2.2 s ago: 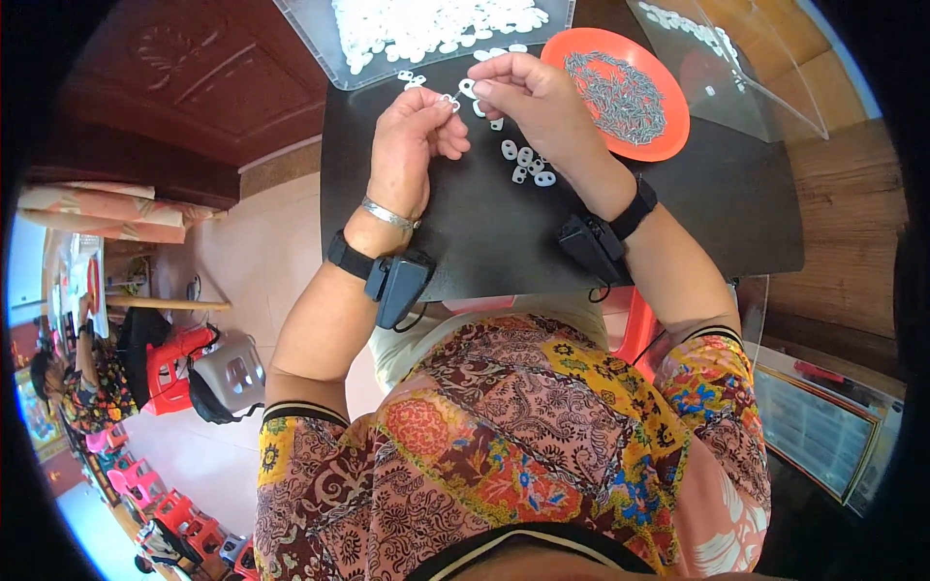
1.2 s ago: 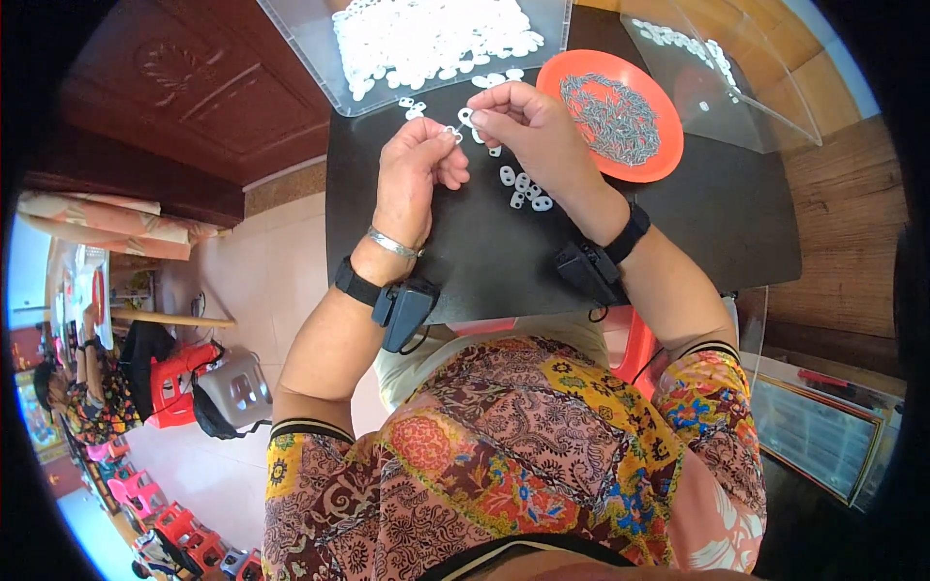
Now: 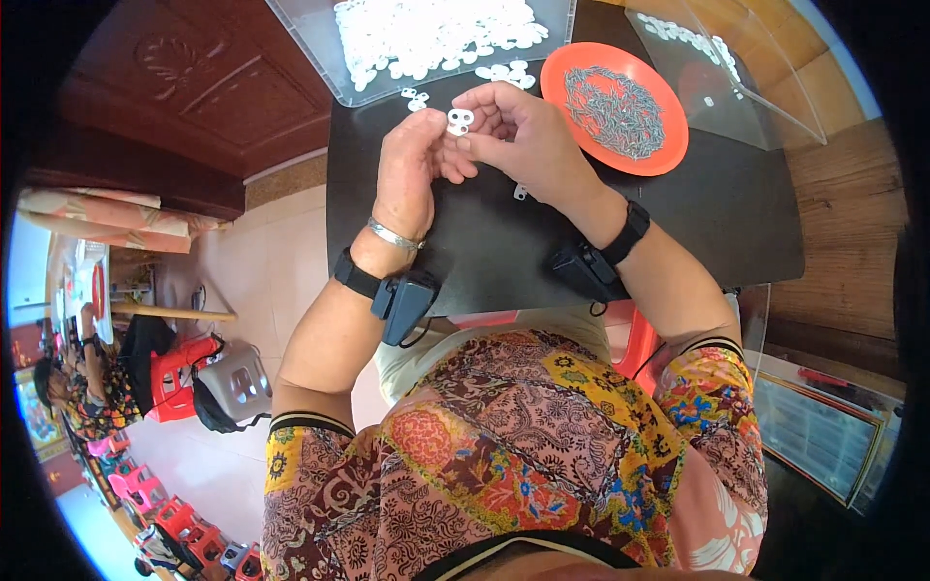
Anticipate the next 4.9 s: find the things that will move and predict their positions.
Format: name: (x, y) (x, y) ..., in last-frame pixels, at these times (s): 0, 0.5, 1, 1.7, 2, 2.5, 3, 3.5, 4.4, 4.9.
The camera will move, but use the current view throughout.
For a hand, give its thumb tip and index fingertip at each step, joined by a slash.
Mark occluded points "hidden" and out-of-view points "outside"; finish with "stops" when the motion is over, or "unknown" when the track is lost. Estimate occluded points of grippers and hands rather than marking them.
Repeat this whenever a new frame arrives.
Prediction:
white oval plastic shell: (461, 116) (462, 120) (464, 121) (468, 125) (468, 125) (466, 126) (465, 126) (466, 125) (467, 133) (477, 142)
left hand: (440, 116)/(459, 130) (445, 114)/(465, 134) (446, 115)/(465, 130) (446, 118)/(470, 134) (445, 119)/(469, 134) (444, 120)/(470, 134) (444, 120)/(462, 135) (447, 120)/(465, 138) (446, 122)/(463, 143) (456, 133)/(476, 153)
right hand: (464, 139)/(460, 108) (470, 141)/(459, 109) (469, 141)/(458, 110) (472, 143)/(461, 114) (470, 144)/(464, 116) (469, 146)/(464, 115) (470, 143)/(453, 114) (469, 141)/(455, 118) (466, 153)/(458, 118) (470, 151)/(464, 139)

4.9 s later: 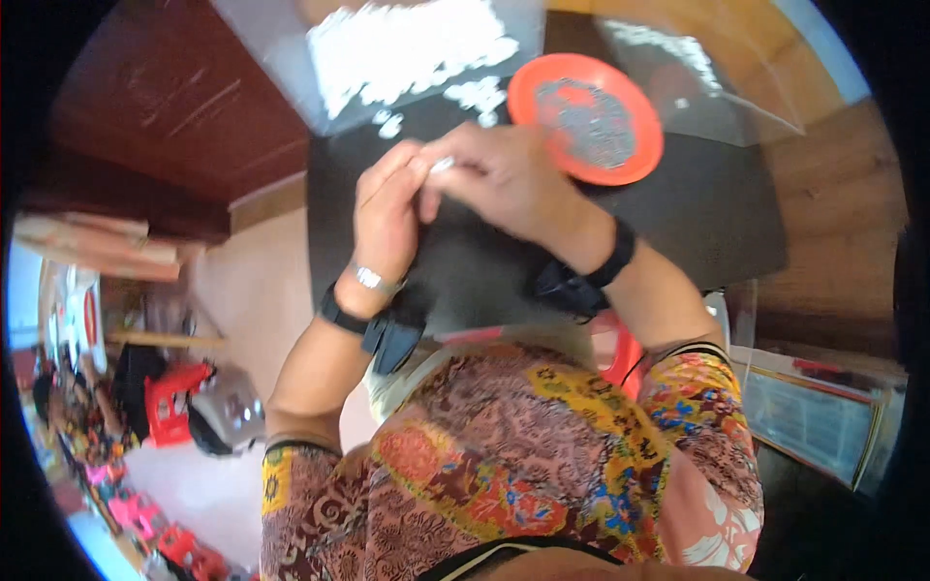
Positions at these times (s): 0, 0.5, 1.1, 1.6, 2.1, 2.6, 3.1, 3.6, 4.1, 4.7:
white oval plastic shell: (442, 164) (424, 146) (429, 153) (426, 151) (424, 145) (440, 144) hidden hidden hidden hidden
left hand: (421, 157)/(442, 175) (406, 145)/(426, 156) (409, 144)/(430, 166) (408, 144)/(425, 168) (408, 145)/(421, 165) (422, 143)/(432, 169) (391, 119)/(405, 141) (378, 127)/(390, 147) (356, 128)/(373, 148) (377, 126)/(393, 144)
right hand: (435, 173)/(428, 162) (433, 167)/(418, 146) (434, 164)/(425, 147) (431, 162)/(422, 146) (436, 151)/(435, 161) (436, 162)/(425, 146) (727, 168)/(731, 169) (709, 289)/(710, 289) (760, 285)/(759, 286) (487, 125)/(488, 122)

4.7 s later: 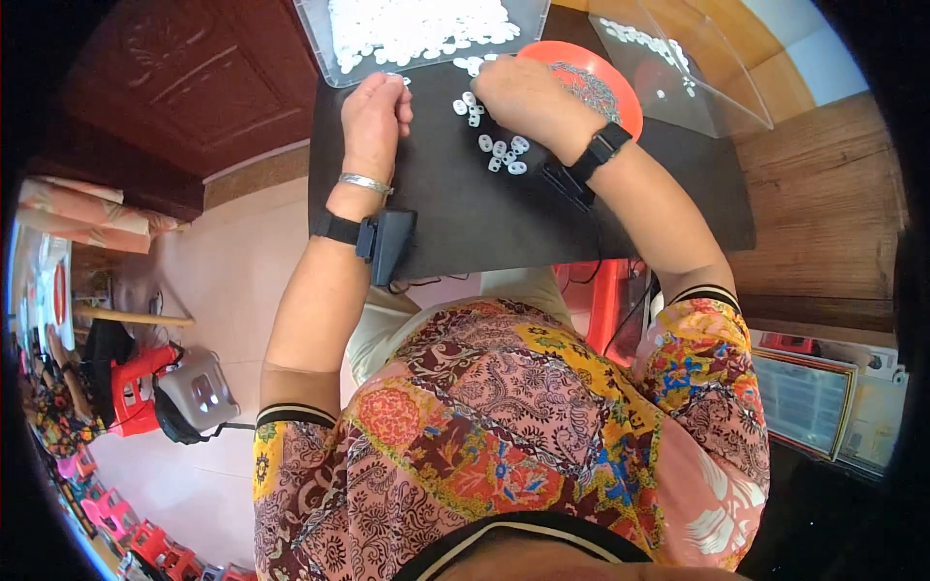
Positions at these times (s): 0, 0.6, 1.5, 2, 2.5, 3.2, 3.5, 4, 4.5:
small white two-hole plastic insert: hidden hidden (446, 74) (442, 96) (420, 88) (455, 124) (449, 107) (446, 105) (431, 92)
small metal spring: (606, 170) (606, 170) (606, 170) (606, 170) (606, 170) (606, 170) (606, 170) (590, 169) (540, 101)
left hand: (394, 79)/(407, 96) (402, 78)/(412, 96) (435, 92)/(445, 99) (435, 97)/(435, 112) (407, 88)/(416, 97) (448, 114)/(446, 131) (445, 102)/(448, 121) (441, 106)/(445, 121) (426, 94)/(435, 110)
right hand: (489, 91)/(489, 90) (488, 75)/(482, 71) (449, 82)/(452, 86) (445, 112)/(456, 110) (437, 100)/(437, 103) (472, 120)/(481, 117) (634, 157)/(633, 165) (594, 169)/(606, 176) (547, 105)/(541, 109)

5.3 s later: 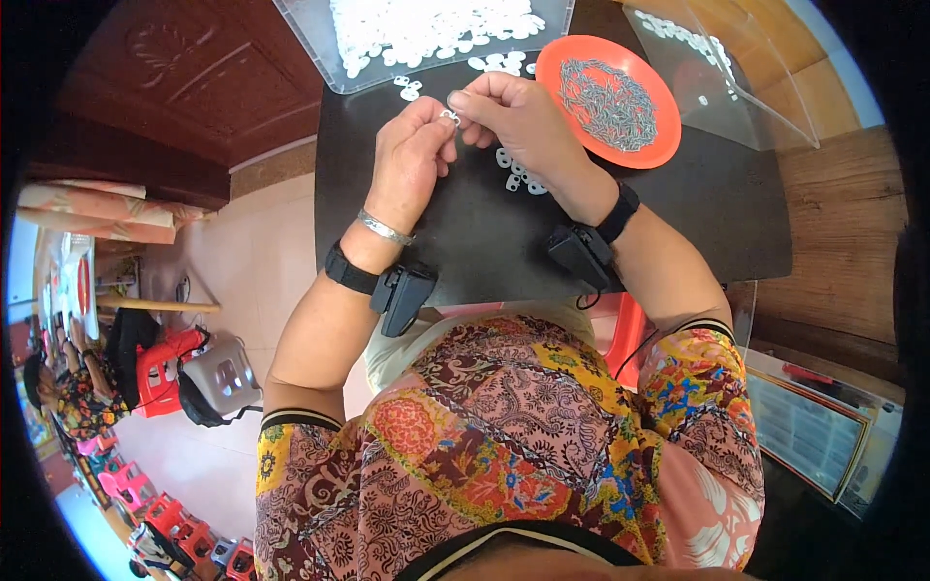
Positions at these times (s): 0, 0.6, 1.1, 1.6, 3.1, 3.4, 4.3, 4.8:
small white two-hole plastic insert: (449, 116) (443, 123) (395, 88) (416, 89) (416, 89) (422, 98) (441, 113) (444, 115)
white oval plastic shell: hidden hidden (492, 63) (477, 88) (450, 108) (452, 101) stops
left hand: (447, 117)/(452, 137) (443, 123)/(450, 141) (388, 91)/(403, 100) (411, 94)/(425, 106) (406, 94)/(421, 100) (415, 100)/(431, 110) (437, 116)/(443, 127) (440, 118)/(447, 129)
right hand: (456, 96)/(457, 111) (445, 107)/(452, 121) (501, 76)/(500, 65) (480, 86)/(478, 79) (455, 101)/(446, 101) (464, 92)/(455, 92) stops

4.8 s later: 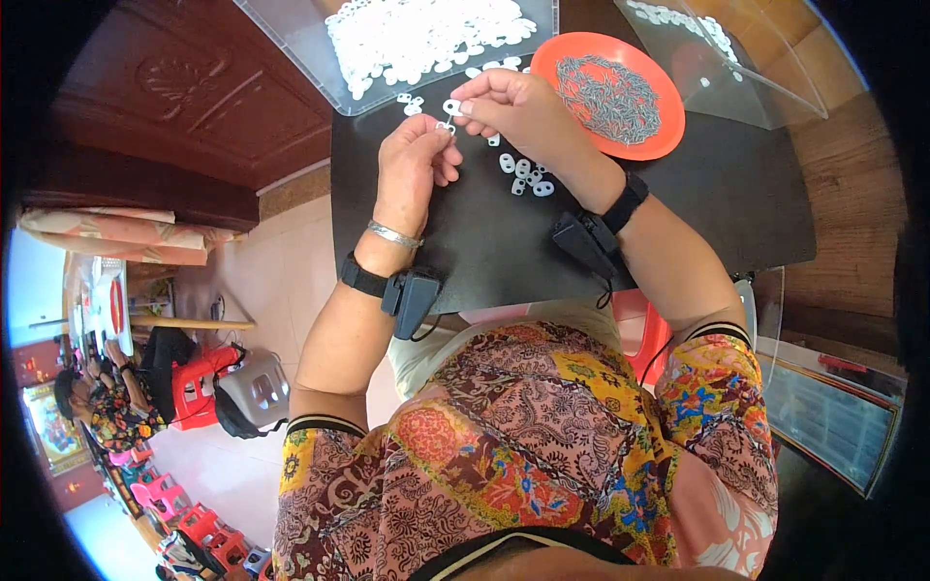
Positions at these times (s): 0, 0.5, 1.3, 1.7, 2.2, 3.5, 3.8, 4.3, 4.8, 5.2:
white oval plastic shell: (453, 106) (454, 105) (455, 112) (446, 118) (447, 118) (456, 127) (444, 143) hidden hidden hidden
left hand: (442, 130)/(450, 139) (443, 132)/(452, 139) (444, 130)/(452, 142) (441, 128)/(450, 139) (433, 121)/(452, 135) (436, 121)/(457, 135) (424, 132)/(443, 149) (397, 110)/(414, 117) (414, 113)/(427, 122) (419, 115)/(432, 126)
right hand: (464, 105)/(453, 102) (467, 105)/(456, 101) (466, 106)/(454, 106) (459, 119)/(451, 109) (451, 143)/(447, 113) (454, 141)/(447, 124) (447, 146)/(443, 141) outside (699, 69)/(721, 69) (700, 74)/(722, 81)

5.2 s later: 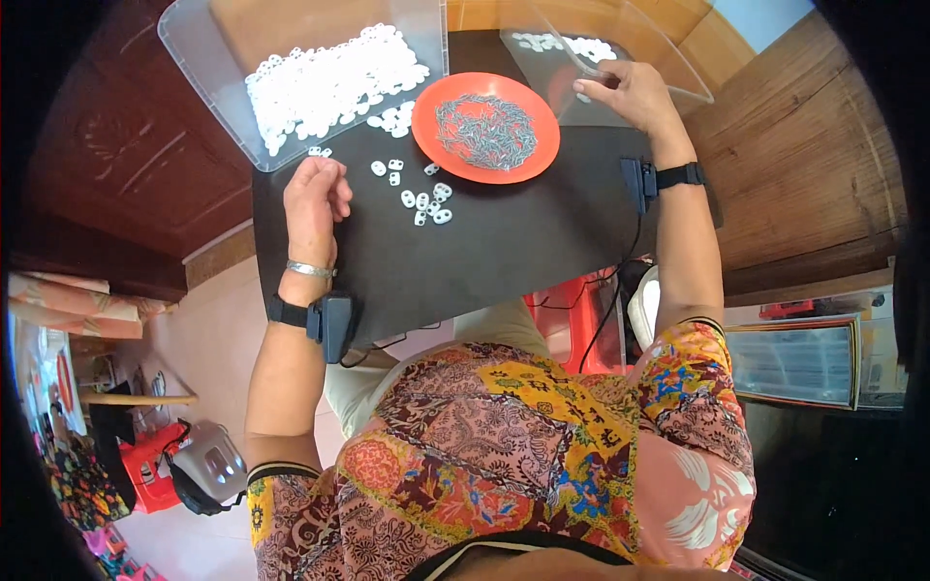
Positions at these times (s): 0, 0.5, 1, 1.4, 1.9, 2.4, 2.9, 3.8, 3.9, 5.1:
small white two-hole plastic insert: (432, 168) (432, 168) (410, 172) (393, 175) (371, 180) (365, 178) (356, 175) (341, 169) (346, 170) (353, 170)
left hand: (329, 162)/(342, 172) (326, 159)/(337, 168) (335, 157)/(345, 166) (349, 164)/(361, 173) (365, 172)/(372, 186) (354, 174)/(367, 184) (333, 176)/(347, 165) (334, 165)/(344, 174) (339, 165)/(346, 176) (348, 167)/(356, 178)
right hand: (580, 85)/(603, 87) (454, 166)/(438, 142) (439, 165)/(435, 159) (414, 169)/(418, 164) (380, 180)/(387, 171) (374, 170)/(373, 161) (348, 183)/(342, 170) (470, 131)/(471, 120) (472, 138)/(475, 131) (456, 140)/(457, 139)

